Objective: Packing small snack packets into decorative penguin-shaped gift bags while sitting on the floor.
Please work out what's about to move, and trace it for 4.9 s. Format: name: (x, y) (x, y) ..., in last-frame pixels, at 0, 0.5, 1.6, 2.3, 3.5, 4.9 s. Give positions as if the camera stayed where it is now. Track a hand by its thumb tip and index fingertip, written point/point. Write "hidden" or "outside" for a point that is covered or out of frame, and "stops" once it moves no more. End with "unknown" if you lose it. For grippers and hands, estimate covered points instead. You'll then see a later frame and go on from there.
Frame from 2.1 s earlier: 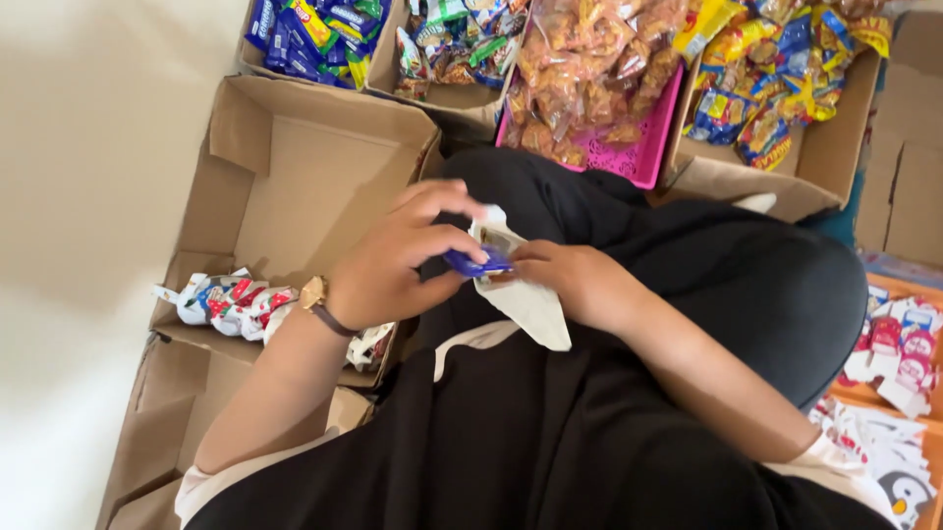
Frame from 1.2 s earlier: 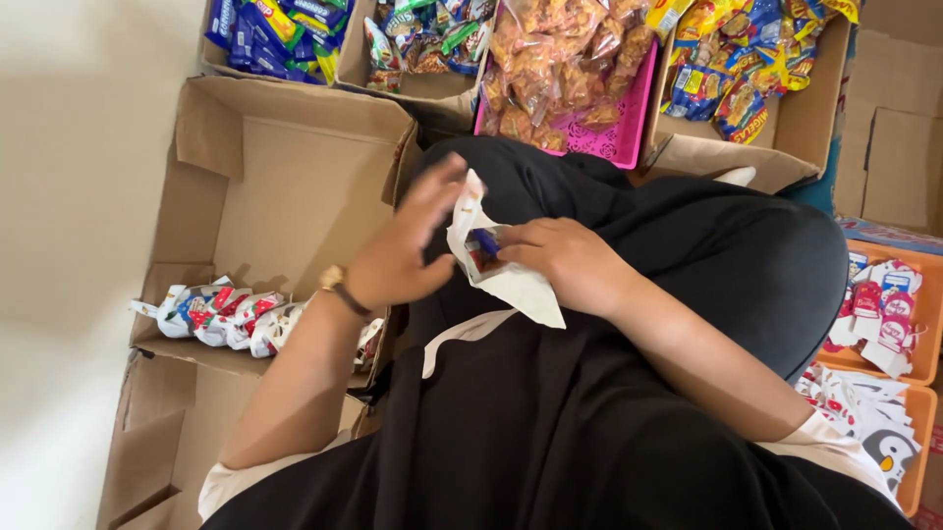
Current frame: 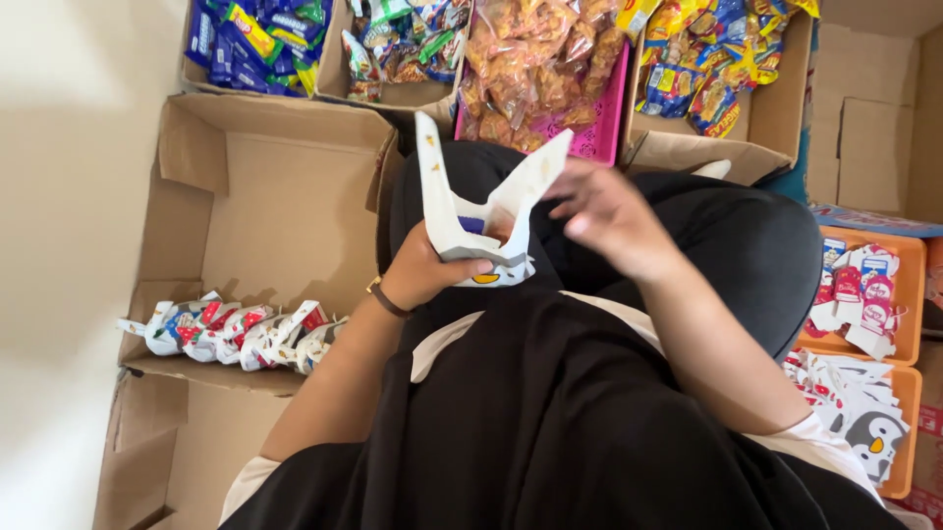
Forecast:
white penguin gift bag: (486, 253) (514, 252) (551, 273) (570, 288) (578, 285) (699, 285)
blue snack packet: (471, 225) (515, 237) (530, 235) hidden hidden hidden
left hand: (501, 273)/(492, 231) (543, 273)/(525, 220) (567, 275)/(547, 224) (593, 293)/(590, 268) (590, 274)/(586, 261) (694, 273)/(693, 266)
right hand: (572, 231)/(553, 166) (581, 240)/(560, 208) (568, 262)/(563, 217) (703, 195)/(684, 148) (623, 279)/(610, 219) (874, 314)/(860, 305)

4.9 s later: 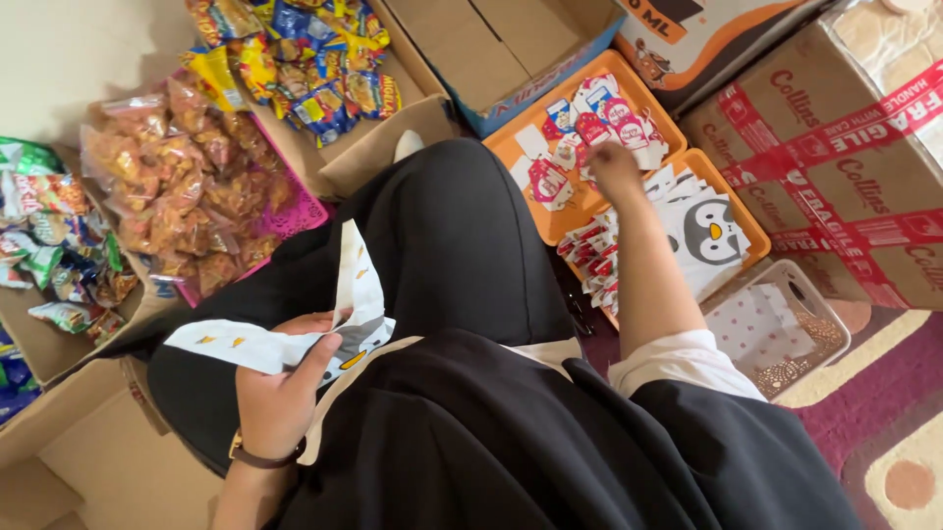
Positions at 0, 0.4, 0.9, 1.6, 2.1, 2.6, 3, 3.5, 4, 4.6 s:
white penguin gift bag: (351, 337) (379, 317) (379, 320) (371, 326) (370, 328) (329, 343) (277, 387) (250, 433) (252, 469) (257, 447)
red gift tag: hidden hidden hidden hidden (575, 156) (452, 95) (333, 287) (274, 374) (260, 428) (306, 381)
left hand: (332, 337)/(332, 328) (364, 320)/(364, 313) (367, 321)/(367, 314) (356, 329)/(358, 320) (367, 331)/(358, 323) (328, 344)/(321, 337) (278, 388)/(263, 382) (249, 435)/(232, 418) (259, 446)/(255, 433) (241, 441)/(234, 423)
right hand: (598, 158)/(585, 159) (577, 192)/(578, 189) (580, 189)/(580, 188) (579, 187)/(584, 187) (588, 143)/(591, 136) (469, 143)/(462, 118) (360, 292)/(307, 257) (286, 379)/(246, 366) (274, 418)/(226, 385) (300, 394)/(268, 374)

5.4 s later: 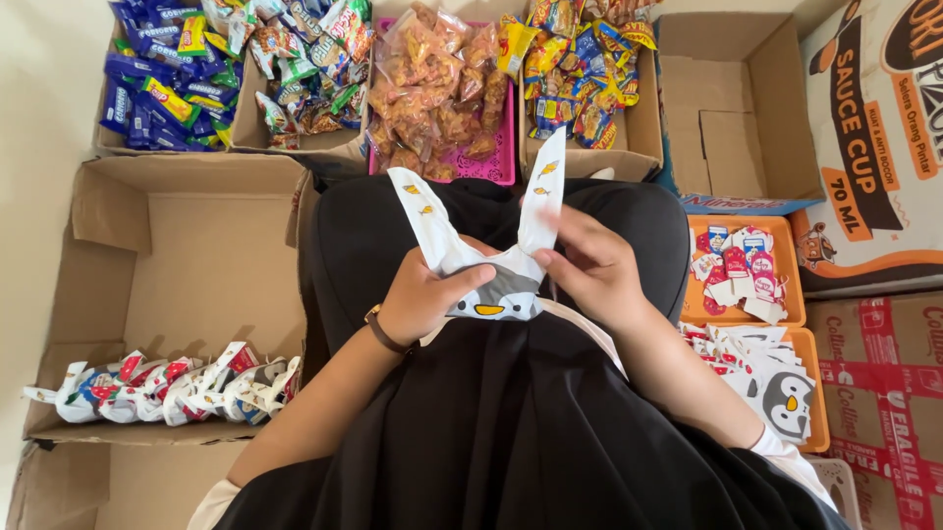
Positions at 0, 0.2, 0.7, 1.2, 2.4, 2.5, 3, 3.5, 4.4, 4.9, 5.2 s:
white penguin gift bag: (494, 287) (499, 288) (496, 289) (499, 293) (483, 276) (482, 278) (478, 280) (495, 277) (498, 293) (489, 283) (476, 280)
red gift tag: (563, 265) (561, 270) (556, 284) (553, 297) (533, 280) (531, 283) (528, 289) (530, 298) (535, 314) (521, 308) (512, 305)
left hand: (501, 274)/(498, 256) (506, 275)/(503, 256) (505, 276)/(501, 257) (505, 278)/(502, 259) (441, 225)/(459, 219) (440, 228)/(430, 183) (431, 236)/(458, 233) (474, 265)/(491, 286) (463, 253)/(481, 269) (474, 245)/(484, 224) (472, 238)/(464, 214)
right hand: (539, 255)/(546, 211) (515, 267)/(528, 211) (561, 247)/(540, 217) (556, 257)/(540, 226) (529, 241)/(531, 217) (525, 242)/(531, 211) (514, 248)/(531, 188) (504, 267)/(506, 243) (509, 269)/(502, 283) (520, 262)/(506, 272) (505, 274)/(488, 275)

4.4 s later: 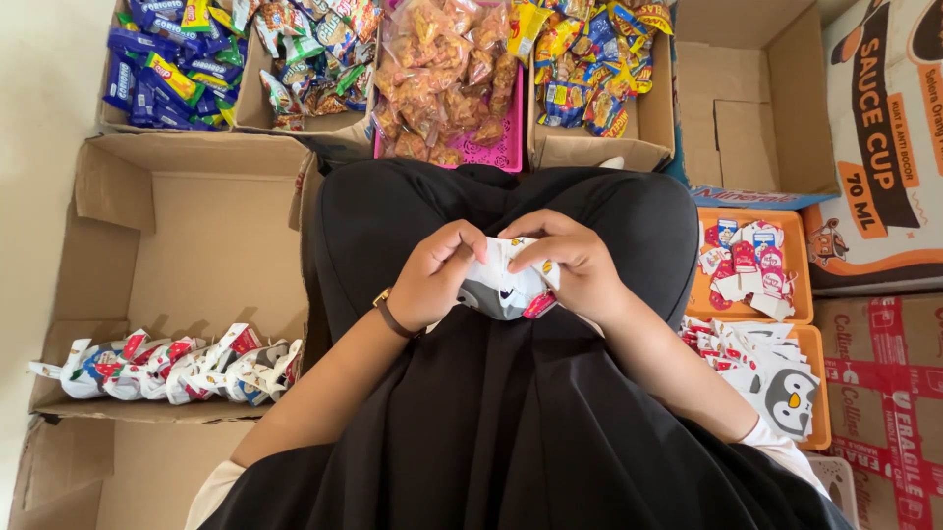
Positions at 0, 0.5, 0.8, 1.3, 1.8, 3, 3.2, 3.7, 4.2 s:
white penguin gift bag: (502, 283) (493, 272) (480, 269) (468, 268) (505, 287) (470, 264) (477, 270) (456, 272) (182, 273)
red gift tag: (539, 305) (525, 299) (516, 295) (501, 289) (534, 298) (497, 264) (488, 288) (471, 292) (207, 281)
left hand: (468, 241)/(486, 257) (479, 233)/(490, 212) (478, 226)/(470, 201) (467, 219)/(456, 199) (513, 276)/(518, 247) (456, 211)/(474, 212) (477, 230)/(494, 234) (448, 233)/(463, 223) (177, 264)/(194, 256)
right hand: (514, 258)/(507, 272) (525, 252)/(511, 261) (511, 263)/(493, 264) (498, 275)/(482, 269) (518, 253)/(511, 230) (490, 266)/(499, 210) (478, 284)/(476, 216) (480, 288)/(477, 205) (611, 181)/(612, 157)

